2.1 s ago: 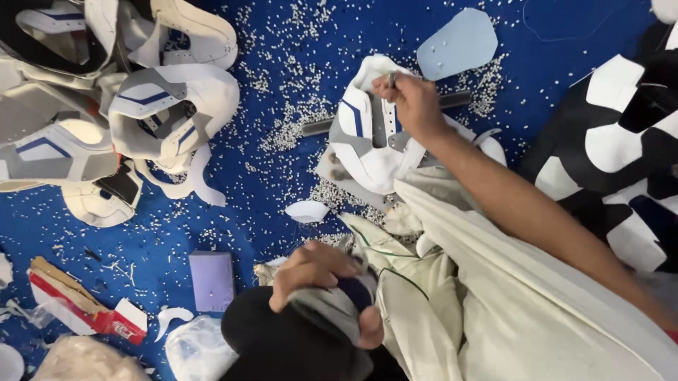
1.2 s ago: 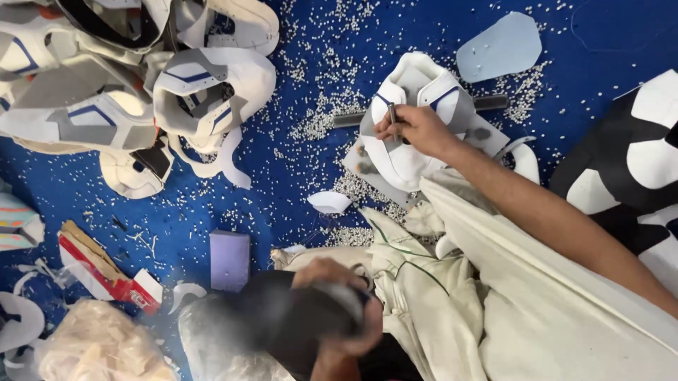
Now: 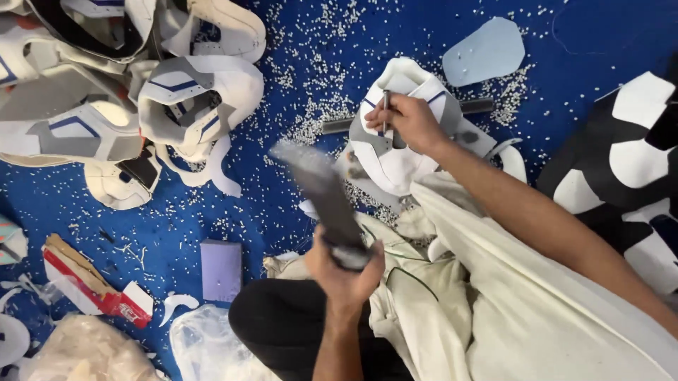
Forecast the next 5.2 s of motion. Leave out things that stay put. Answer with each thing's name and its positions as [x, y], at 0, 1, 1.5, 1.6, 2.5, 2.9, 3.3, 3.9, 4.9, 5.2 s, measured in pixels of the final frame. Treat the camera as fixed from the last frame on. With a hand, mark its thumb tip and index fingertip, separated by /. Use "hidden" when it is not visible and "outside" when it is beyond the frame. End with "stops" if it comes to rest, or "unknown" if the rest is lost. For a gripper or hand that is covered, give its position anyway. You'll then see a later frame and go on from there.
thin metal hole punch: [386, 111] [390, 95] [389, 85] [387, 85] [501, 123] [661, 142] outside hidden hidden [445, 117]
flat metal striking bar with wrapped handle: [326, 206] [324, 192] [342, 185] [299, 235] [364, 253] stops
white and grey shoe upper with blue stripes: [405, 127] [405, 127] [405, 127] [405, 127] [405, 127] outside hidden hidden hidden hidden
black and white shoe upper: [634, 140] [634, 140] [634, 140] [634, 140] [634, 140] [665, 135] outside [393, 165] [400, 127] [395, 133]
left hand: [380, 239]/[354, 231] [374, 227]/[356, 224] [376, 226]/[355, 220] [371, 246]/[339, 235] [361, 164]/[338, 152] [243, 84]/[234, 82] [351, 205]/[346, 196] [364, 162]/[362, 147] [404, 192]/[408, 169] [391, 224]/[384, 197]
right hand: [382, 113]/[378, 117] [384, 98]/[378, 100] [385, 86]/[381, 90] [384, 85]/[380, 89] [516, 104]/[499, 116] [646, 135]/[650, 131] outside [416, 188]/[402, 138] [444, 176]/[423, 152] [437, 130]/[429, 126]

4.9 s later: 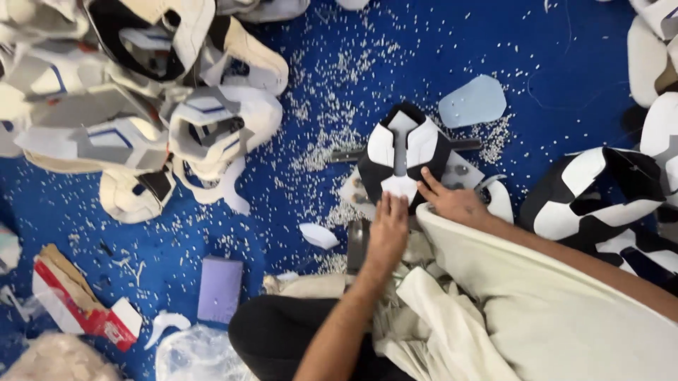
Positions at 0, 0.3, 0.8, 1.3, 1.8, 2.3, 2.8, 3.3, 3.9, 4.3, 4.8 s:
thin metal hole punch: hidden [438, 151] [405, 160] [401, 167] [408, 147] [399, 171] [400, 157] [400, 150] [403, 148] [412, 124] [432, 116]
flat metal striking bar with wrapped handle: [357, 254] [358, 263] [359, 277] [320, 337] [362, 227] [389, 212] [371, 256] [380, 238] [381, 226] [359, 229] [364, 215]
left hand: [399, 219]/[404, 197] [387, 248]/[381, 221] [369, 303]/[343, 267] [386, 283]/[363, 271] [385, 271]/[363, 266] [393, 253]/[374, 246] [393, 247]/[370, 234] [391, 239]/[371, 233] [389, 238]/[370, 231] [396, 256]/[358, 240] [383, 252]/[365, 243]
right hand: [436, 206]/[417, 183] [431, 163]/[424, 159] [399, 160]/[397, 161] [398, 172]/[391, 168] [406, 144]/[402, 152] [399, 173]/[390, 165] [400, 158]/[396, 160] [404, 152]/[392, 149] [405, 147]/[394, 142] [410, 120]/[406, 125] [429, 110]/[421, 116]

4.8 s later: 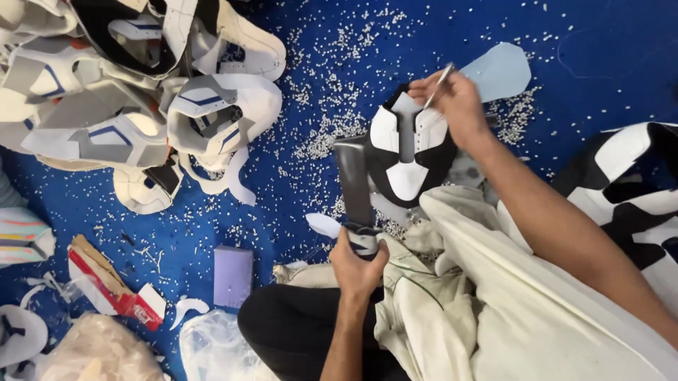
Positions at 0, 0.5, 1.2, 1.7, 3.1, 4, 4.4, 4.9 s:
thin metal hole punch: [438, 86] [380, 131] [380, 126] [382, 121] [387, 110] [454, 105] hidden hidden
flat metal striking bar with wrapped handle: [357, 201] [296, 366] [292, 353] [314, 247] [359, 185] [352, 282] stops
white and grey shoe upper with blue stripes: hidden hidden hidden hidden hidden outside outside [660, 20]
black and white shoe upper: [620, 175] [620, 175] [620, 175] [620, 175] [620, 175] [620, 175] [620, 175] [597, 149]
left hand: [386, 235]/[368, 227] [370, 303]/[330, 296] [361, 280]/[320, 269] [374, 248]/[334, 234] [379, 225]/[360, 215] [341, 204]/[320, 191] [259, 85]/[248, 75] [337, 196]/[326, 180]
right hand: [433, 79]/[425, 86] [378, 137]/[373, 138] [375, 131]/[371, 133] [378, 119]/[375, 123] [385, 111]/[380, 116] [463, 90]/[452, 94] [669, 94]/[665, 80] [675, 83]/outside

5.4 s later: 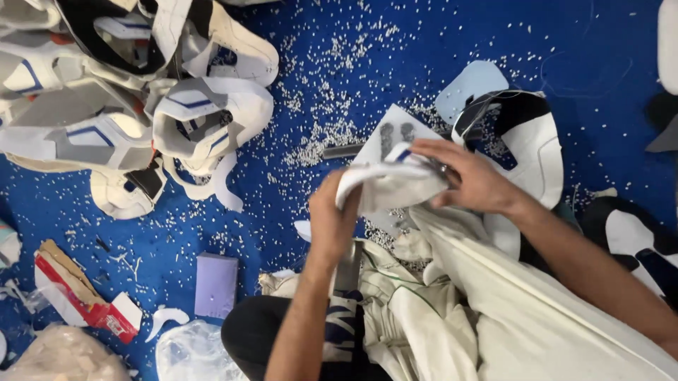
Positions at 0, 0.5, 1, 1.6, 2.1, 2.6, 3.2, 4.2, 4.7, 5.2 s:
thin metal hole punch: hidden hidden hidden [405, 152] [399, 173] [405, 145] [411, 140] [412, 121] [419, 115] [430, 100]
flat metal striking bar with wrapped handle: [343, 302] [343, 302] [343, 302] [348, 288] [316, 344] [335, 236] [372, 206] [383, 204] [374, 206] [388, 180]
white and grey shoe upper with blue stripes: [392, 182] [399, 151] [395, 153] stops
left hand: [361, 185]/[361, 165] [381, 198]/[392, 177] [407, 223]/[410, 199] [362, 301]/[336, 269] [382, 271]/[356, 257] [373, 272]/[350, 268] [392, 244]/[372, 236] [399, 241]/[377, 233] [390, 239]/[371, 232] [396, 228]/[376, 217]
right hand: [423, 188]/[410, 144] [435, 176]/[416, 158] [424, 164]/[417, 151] [402, 152]/[399, 155] [395, 174]/[385, 164] [403, 141]/[399, 145] [404, 138]/[398, 142] [404, 123]/[401, 127] [416, 116]/[408, 119] [402, 129]/[396, 125]

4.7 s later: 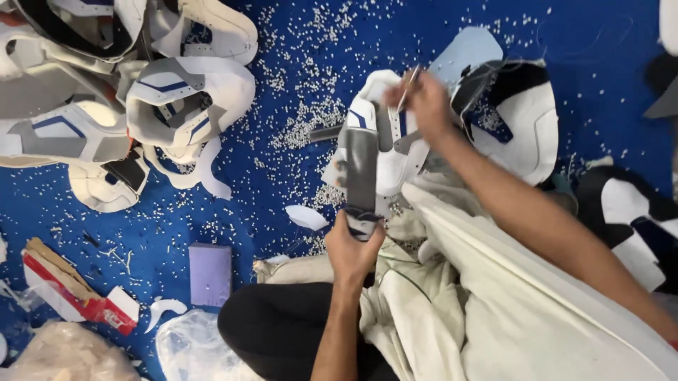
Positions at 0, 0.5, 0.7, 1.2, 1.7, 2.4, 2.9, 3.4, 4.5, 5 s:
thin metal hole punch: [408, 89] [419, 71] [423, 64] [368, 124] [368, 112] [367, 108] [365, 104] [366, 97] hidden hidden
flat metal striking bar with wrapped handle: [361, 185] [376, 157] [348, 187] [255, 357] [310, 209] [295, 243] [302, 249] [300, 271] [335, 294] [335, 294]
white and grey shoe upper with blue stripes: [387, 132] [387, 132] [387, 132] [387, 132] [387, 132] [387, 132] [387, 132] [387, 132] [387, 132] outside
black and white shoe upper: [509, 120] [509, 120] [509, 120] [509, 120] [509, 120] [509, 120] [509, 120] [509, 120] [511, 101] [529, 95]
left hand: [380, 219]/[361, 213] [386, 209]/[364, 198] [370, 223]/[352, 219] [358, 287]/[325, 275] [354, 244]/[331, 237] [361, 235]/[337, 229] [362, 224]/[335, 219] [358, 221]/[330, 216] [333, 241]/[311, 229] [275, 52]/[252, 44]
right hand: [404, 89]/[396, 93] [390, 104]/[383, 100] [413, 71]/[406, 72] [368, 133]/[364, 136] [362, 119]/[357, 122] [365, 112]/[362, 115] [361, 106]/[357, 109] [362, 101]/[356, 103] [484, 100]/[482, 90] [495, 110]/[506, 93]

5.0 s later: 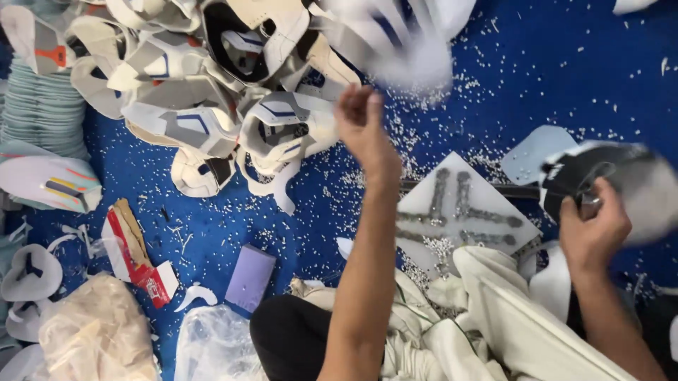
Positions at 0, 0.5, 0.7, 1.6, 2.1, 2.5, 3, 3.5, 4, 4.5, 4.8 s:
thin metal hole punch: hidden [522, 177] hidden hidden hidden hidden [485, 180] [461, 185] [455, 206] [467, 181] [464, 183]
flat metal striking bar with wrapped handle: [388, 310] [388, 310] [388, 310] [388, 310] [388, 310] [388, 310] [388, 295] [394, 287] [395, 284] [420, 223] [398, 277]
white and grey shoe upper with blue stripes: [392, 37] [386, 111] [384, 138] stops
black and white shoe upper: [604, 190] [457, 189] [467, 129] [461, 186] stops
white square cutting board: [456, 217] [456, 217] [456, 217] [456, 217] [472, 214] [469, 217] [458, 215] stops
long dark metal strip: [466, 189] [466, 189] [466, 189] [466, 189] [472, 173] [466, 183] stops
left hand: [386, 102]/[369, 92] [420, 172]/[415, 160] [422, 148]/[435, 123] [419, 223]/[419, 211] [420, 215]/[395, 186] [420, 217]/[404, 194] [370, 319]/[351, 302] [385, 325]/[365, 310] [431, 292]/[412, 269] [413, 288]/[391, 277] [426, 302]/[404, 283]
right hand: [564, 197]/[579, 185] [483, 188]/[511, 163] [487, 137]/[481, 105] [526, 203]/[515, 185] [552, 198]/[547, 184] [550, 206]/[544, 202] [480, 181]/[480, 176] [461, 192]/[458, 193] [450, 207]/[442, 197] [463, 177]/[458, 179] [459, 186]/[454, 186]

